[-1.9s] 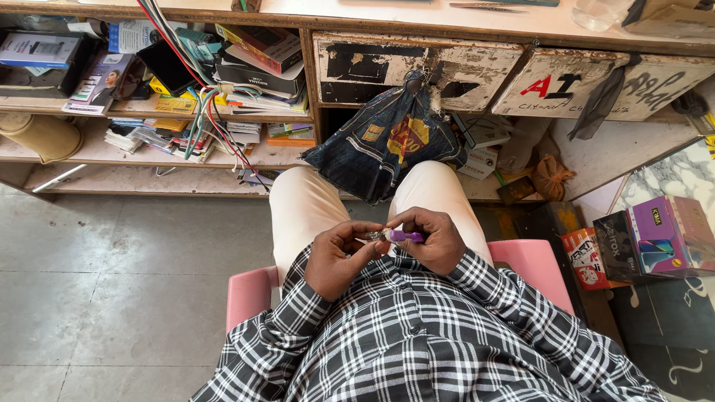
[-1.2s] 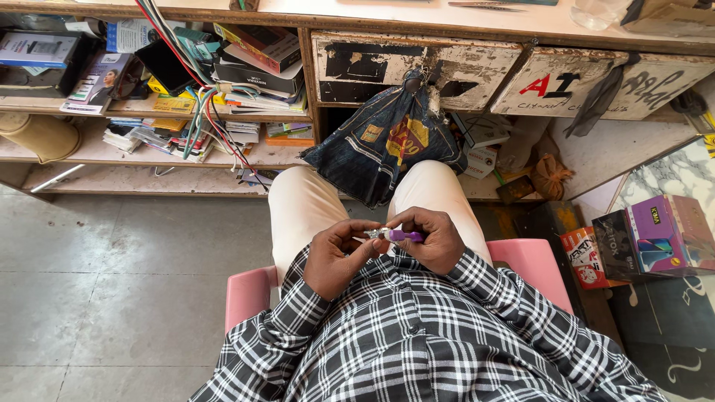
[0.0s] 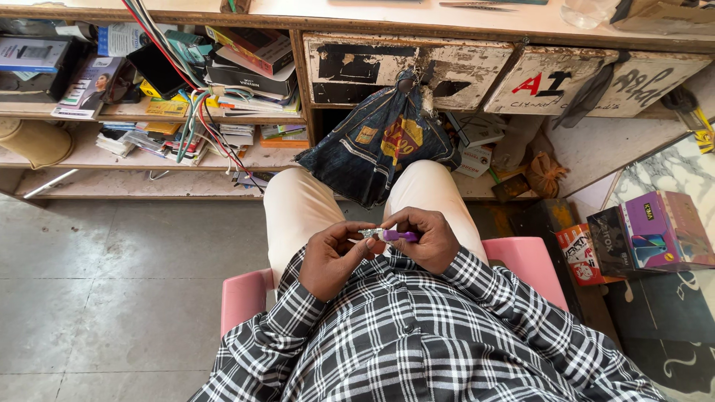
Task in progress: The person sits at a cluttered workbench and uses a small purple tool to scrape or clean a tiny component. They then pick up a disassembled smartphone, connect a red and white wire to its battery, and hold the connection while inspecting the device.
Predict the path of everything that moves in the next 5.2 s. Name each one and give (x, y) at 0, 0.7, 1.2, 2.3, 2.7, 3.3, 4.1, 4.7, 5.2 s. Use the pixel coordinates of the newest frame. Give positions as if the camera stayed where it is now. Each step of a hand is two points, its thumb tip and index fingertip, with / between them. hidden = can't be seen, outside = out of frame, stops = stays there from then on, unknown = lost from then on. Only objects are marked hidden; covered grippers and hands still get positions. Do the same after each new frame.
purple toothbrush: (402, 236) (403, 236) (403, 239) (398, 226) (385, 223) (382, 239) (384, 230) (382, 238) (391, 218)
small circuit board: (370, 232) (370, 233) (370, 236) (361, 233) (351, 234) (349, 239) (349, 237) stops
left hand: (370, 240)/(373, 227) (370, 241)/(374, 227) (370, 241)/(380, 231) (366, 238)/(369, 231) (355, 234)/(356, 228) (360, 241)/(358, 236) (357, 238)/(355, 231) stops
right hand: (388, 240)/(384, 228) (389, 241)/(385, 227) (394, 242)/(387, 230) (397, 237)/(387, 224) (390, 223)/(395, 224) (388, 240)/(392, 238) (388, 232)/(393, 229) (393, 238)/(398, 235) (396, 221)/(403, 220)

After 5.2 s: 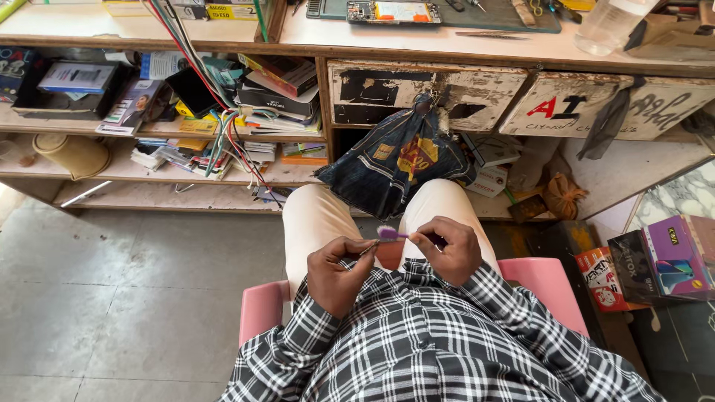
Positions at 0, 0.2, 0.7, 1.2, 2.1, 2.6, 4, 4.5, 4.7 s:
purple toothbrush: (404, 236) (399, 244) (403, 257) (404, 241) (405, 241) (407, 252) (404, 241) (396, 245) (405, 242)
right hand: (410, 238)/(417, 237) (406, 245)/(412, 244) (406, 258)/(415, 248) (406, 241)/(414, 238) (409, 242)/(417, 238) (410, 253)/(419, 246) (409, 241)/(416, 239) (403, 248)/(412, 244) (409, 239)/(415, 240)

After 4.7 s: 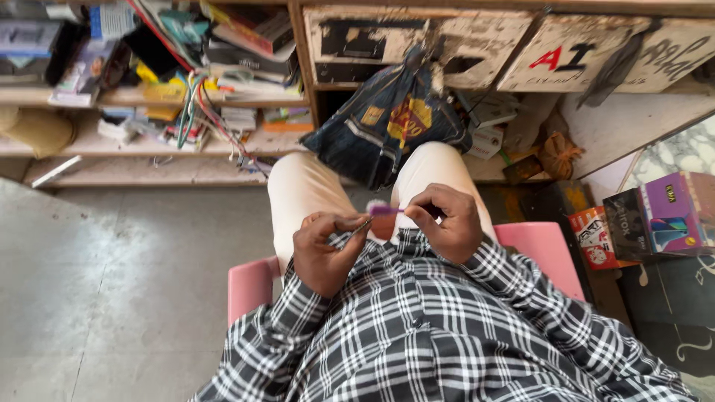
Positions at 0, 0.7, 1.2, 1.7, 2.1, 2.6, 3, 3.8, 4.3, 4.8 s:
purple toothbrush: (399, 211) (385, 223) (393, 218) (387, 215) (396, 201) (384, 224) (393, 211) (392, 226) (397, 215) (394, 213)
right hand: (403, 209)/(409, 209) (393, 223)/(400, 218) (396, 217)/(403, 213) (389, 218)/(400, 213) (401, 203)/(407, 203) (391, 224)/(399, 219) (397, 211)/(408, 205) (400, 225)/(406, 218) (401, 215)/(410, 209) (399, 214)/(406, 210)

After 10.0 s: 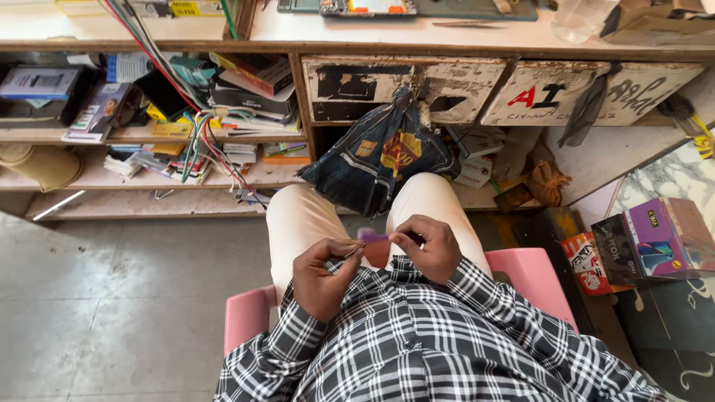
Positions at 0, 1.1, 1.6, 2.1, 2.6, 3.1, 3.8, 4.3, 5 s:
purple toothbrush: (387, 237) (383, 257) (395, 235) (392, 238) (388, 249) (400, 231) (428, 252) (431, 249) (434, 248)
small circuit board: (353, 251) (355, 251) (358, 245) (358, 251) (357, 253) (362, 256) (382, 260) (382, 251) (382, 252)
left hand: (358, 253)/(356, 253) (359, 258)/(354, 251) (360, 253)/(355, 253) (360, 253)/(356, 249) (363, 258)/(355, 256) (367, 259)/(361, 259) (387, 273)/(391, 267) (376, 262)/(377, 239) (376, 263)/(380, 242)
right hand: (393, 239)/(397, 239) (391, 257)/(397, 249) (399, 235)/(407, 234) (396, 238)/(404, 236) (394, 249)/(401, 242) (405, 231)/(410, 232) (397, 260)/(395, 251) stops

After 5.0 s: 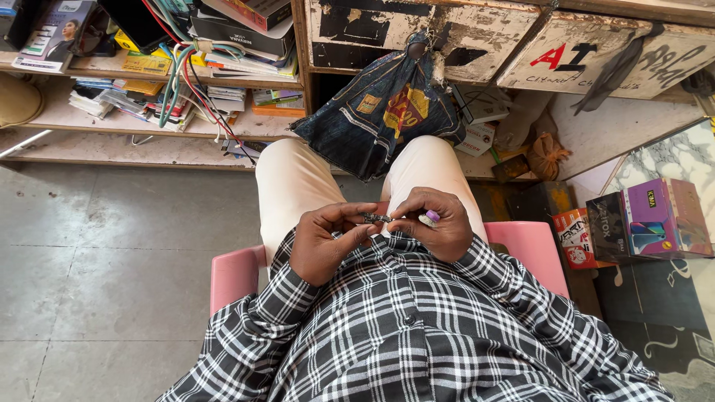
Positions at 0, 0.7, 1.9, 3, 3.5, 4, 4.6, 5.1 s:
purple toothbrush: (430, 217) (433, 215) (401, 193) (445, 133) (541, 52) outside (411, 204) (403, 202)
small circuit board: (377, 218) (378, 215) (378, 213) (352, 201) (357, 193) (384, 130) (379, 127) (383, 140)
clear plastic spray bottle: outside outside outside outside outside outside (413, 180) (409, 184)
left hand: (370, 228)/(375, 206) (371, 225)/(378, 198) (369, 219)/(386, 209) (346, 212)/(360, 199) (349, 201)/(362, 191) (376, 135)/(390, 120) (376, 132)/(382, 116) (379, 144)/(386, 131)
right hand: (392, 228)/(394, 216) (393, 228)/(396, 218) (402, 203)/(399, 203) (449, 137)/(451, 145) unknown

